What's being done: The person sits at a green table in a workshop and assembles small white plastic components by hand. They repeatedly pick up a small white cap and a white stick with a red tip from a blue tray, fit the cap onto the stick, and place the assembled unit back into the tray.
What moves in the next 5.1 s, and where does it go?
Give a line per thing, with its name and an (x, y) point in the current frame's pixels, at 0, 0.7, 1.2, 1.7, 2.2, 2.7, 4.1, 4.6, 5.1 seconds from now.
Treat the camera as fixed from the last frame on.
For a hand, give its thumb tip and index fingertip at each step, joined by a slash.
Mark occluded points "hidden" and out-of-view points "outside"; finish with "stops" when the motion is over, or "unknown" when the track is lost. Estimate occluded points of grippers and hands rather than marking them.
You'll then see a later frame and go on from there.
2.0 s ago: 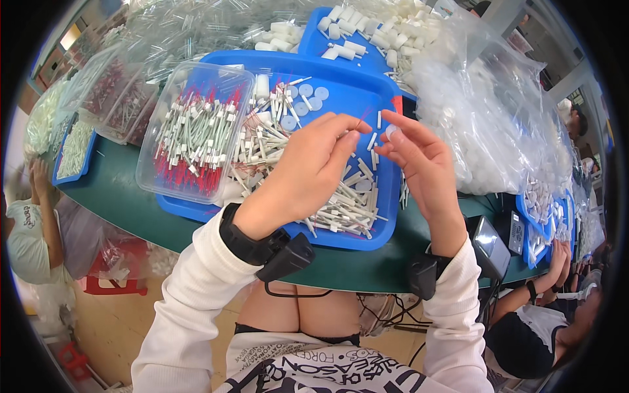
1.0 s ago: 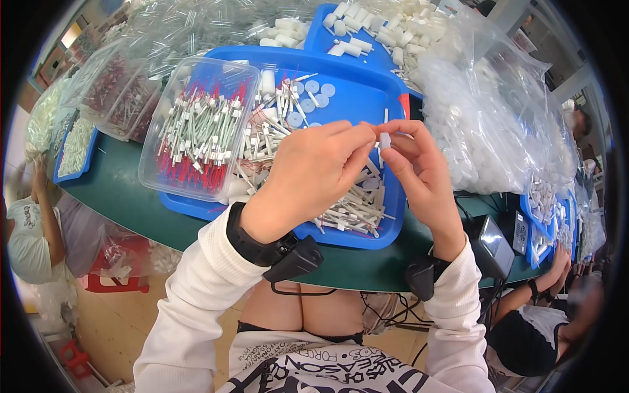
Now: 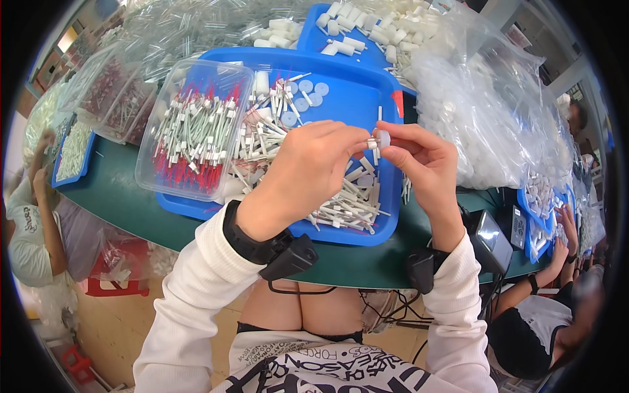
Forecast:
round white plastic cap: (382, 140) (383, 138) (412, 151) hidden hidden hidden hidden hidden hidden
white stick with red tip: (371, 143) (375, 144) (412, 174) hidden hidden hidden hidden hidden hidden
round white plastic cap: (314, 99) (314, 99) (314, 99) (317, 99) (363, 109) (388, 123) (375, 134) stops
white stick with red tip: hidden hidden hidden hidden (329, 101) (373, 127) hidden (360, 135) (362, 142)
left hand: (352, 143)/(367, 137) (352, 154)/(366, 139) (298, 120)/(300, 103) (306, 113)/(297, 107) (327, 109)/(332, 91) (358, 128)/(371, 122) (351, 139)/(360, 125) (348, 140)/(348, 134) (341, 151)/(346, 144)
right hand: (382, 151)/(380, 125) (381, 149)/(378, 124) (441, 170)/(426, 150) (322, 107)/(312, 94) (363, 120)/(360, 96) (396, 132)/(383, 104) (374, 148)/(374, 121) (375, 146)/(375, 124) (376, 148)/(372, 128)

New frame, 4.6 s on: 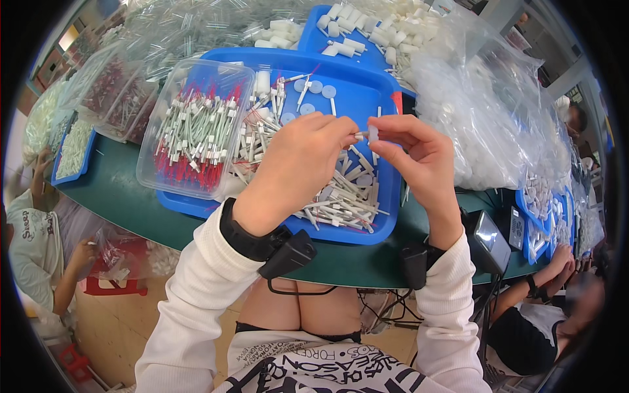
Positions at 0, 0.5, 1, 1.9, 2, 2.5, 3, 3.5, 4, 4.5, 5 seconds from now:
round white plastic cap: (328, 91) (328, 91) (328, 91) (332, 92) (334, 92) (401, 108) (403, 137) (399, 137) (390, 143) (385, 147) (391, 145)
white stick with red tip: (304, 91) (304, 91) (304, 91) (313, 87) (315, 84) hidden hidden hidden hidden hidden (376, 146)
left hand: (348, 141)/(348, 135) (342, 152)/(347, 145) (339, 149)/(354, 139) (301, 100)/(304, 80) (300, 100)/(303, 78) (321, 96)/(313, 114) (361, 141)/(367, 145) (368, 147)/(376, 145) (369, 147)/(374, 139) (367, 154)/(375, 141) (360, 146)/(364, 142)
right hand: (375, 147)/(375, 124) (376, 149)/(372, 129) (371, 148)/(368, 126) (339, 100)/(338, 86) (337, 99)/(336, 85) (403, 115)/(398, 101) (403, 151)/(400, 122) (397, 149)/(392, 117) (391, 155)/(391, 131) (383, 161)/(385, 134) (388, 160)/(389, 134)

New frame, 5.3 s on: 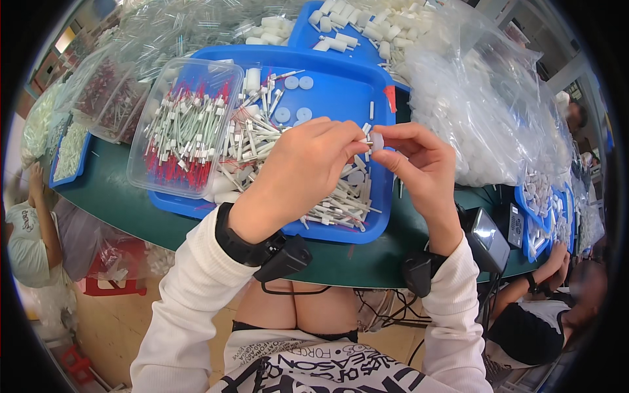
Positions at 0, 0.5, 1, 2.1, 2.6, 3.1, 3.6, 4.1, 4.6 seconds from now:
round white plastic cap: (376, 142) (391, 139) (377, 148) (446, 146) hidden hidden hidden hidden hidden
white stick with red tip: (366, 143) (365, 141) (366, 148) (425, 157) hidden hidden hidden hidden hidden
round white plastic cap: (306, 83) (306, 83) (306, 83) (306, 83) (321, 83) (366, 105) (397, 116) (384, 130) (375, 135)
white stick with red tip: hidden hidden hidden hidden hidden (307, 72) (326, 93) (344, 116) (362, 139)
left hand: (355, 145)/(356, 141) (361, 152)/(374, 139) (358, 149)/(359, 145) (296, 111)/(295, 100) (285, 113)/(283, 107) (304, 78)/(312, 68) (353, 123)/(365, 128) (357, 139)/(360, 142) (351, 146)/(368, 119)
right hand: (376, 157)/(377, 133) (387, 155)/(391, 126) (378, 162)/(379, 140) (444, 163)/(441, 141) (337, 101)/(330, 83) (371, 102)/(374, 91) (403, 123)/(393, 95) (389, 142)/(378, 112) (381, 147)/(376, 125)

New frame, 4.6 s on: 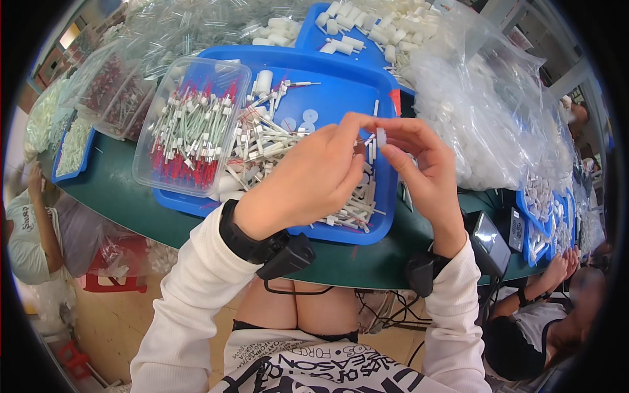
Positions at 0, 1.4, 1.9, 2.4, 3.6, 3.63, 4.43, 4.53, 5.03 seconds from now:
round white plastic cap: (381, 138) (438, 158) hidden hidden hidden hidden hidden hidden hidden
white stick with red tip: (368, 141) (418, 172) (411, 184) hidden hidden hidden hidden hidden hidden
round white plastic cap: (296, 84) (296, 84) (296, 84) (373, 122) (375, 104) (372, 106) (369, 117) (363, 122) (361, 124)
white stick with red tip: (298, 84) (298, 84) (298, 84) (300, 95) hidden hidden (338, 137) stops
left hand: (357, 148)/(374, 122) (296, 106)/(299, 87) (288, 113)/(292, 104) (302, 98)/(299, 91) (356, 110)/(362, 127) (356, 110)/(362, 127) (346, 127)/(357, 104) (343, 128)/(353, 105) (337, 128)/(343, 120)
right hand: (386, 149)/(381, 128) (443, 164)/(433, 149) (435, 163)/(418, 147) (373, 125)/(370, 112) (383, 104)/(378, 91) (381, 106)/(375, 93) (365, 128)/(370, 107) (361, 133)/(365, 111) (360, 135)/(365, 117)

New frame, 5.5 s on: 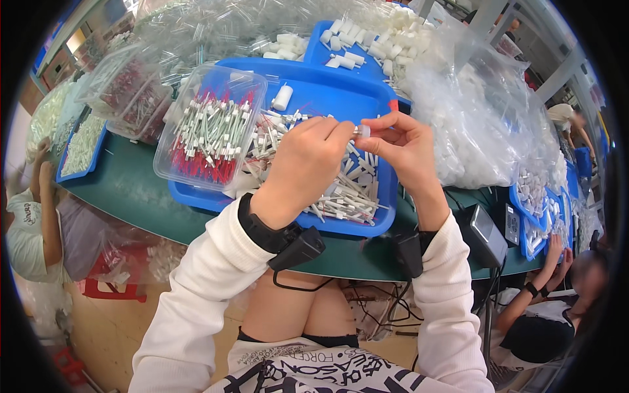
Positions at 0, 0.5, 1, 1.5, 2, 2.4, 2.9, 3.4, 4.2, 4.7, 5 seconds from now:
round white plastic cap: (364, 132) (366, 137) (383, 142) (376, 147) (426, 140) hidden hidden hidden hidden hidden hidden
white stick with red tip: (355, 131) (359, 137) (372, 141) (371, 148) (410, 156) hidden hidden hidden hidden hidden hidden
round white plastic cap: hidden hidden hidden hidden hidden hidden hidden (330, 116) (369, 115) (367, 124) (371, 127)
left hand: (339, 138)/(349, 130) (341, 142)/(354, 129) (354, 145)/(361, 137) (350, 151)/(361, 144) (322, 105)/(326, 86) (324, 139)/(332, 130) (313, 111)/(314, 110) (322, 94)/(316, 104) (351, 126)/(351, 126) (354, 129)/(356, 126) (347, 136)/(359, 103)
right hand: (359, 141)/(364, 128) (361, 150)/(367, 131) (380, 155)/(383, 129) (373, 159)/(377, 139) (431, 153)/(427, 133) (421, 149)/(412, 131) (345, 139)/(344, 129) (336, 128)/(340, 119) (373, 121)/(371, 106) (368, 134)/(361, 110) (369, 139)/(369, 114)

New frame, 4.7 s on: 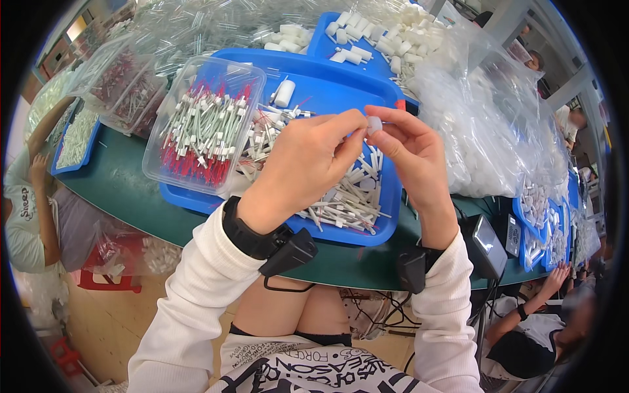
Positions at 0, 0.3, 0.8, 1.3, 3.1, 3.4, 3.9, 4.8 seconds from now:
round white plastic cap: hidden hidden hidden hidden (352, 136) (384, 127) (380, 129) (368, 137)
white stick with red tip: hidden hidden hidden hidden (343, 123) (330, 117) (338, 123) (353, 134)
left hand: (360, 131)/(362, 128) (351, 138)/(367, 103) (343, 143)/(350, 136) (344, 143)/(356, 135) (342, 128)/(340, 122) (340, 123)/(350, 122) (354, 131)/(353, 133) (346, 135)/(354, 112)
right hand: (375, 137)/(368, 110) (375, 142)/(377, 115) (371, 148)/(371, 128) (368, 146)/(368, 128) (355, 144)/(352, 137) (384, 133)/(381, 122) (383, 140)/(376, 116) (373, 150)/(370, 126)

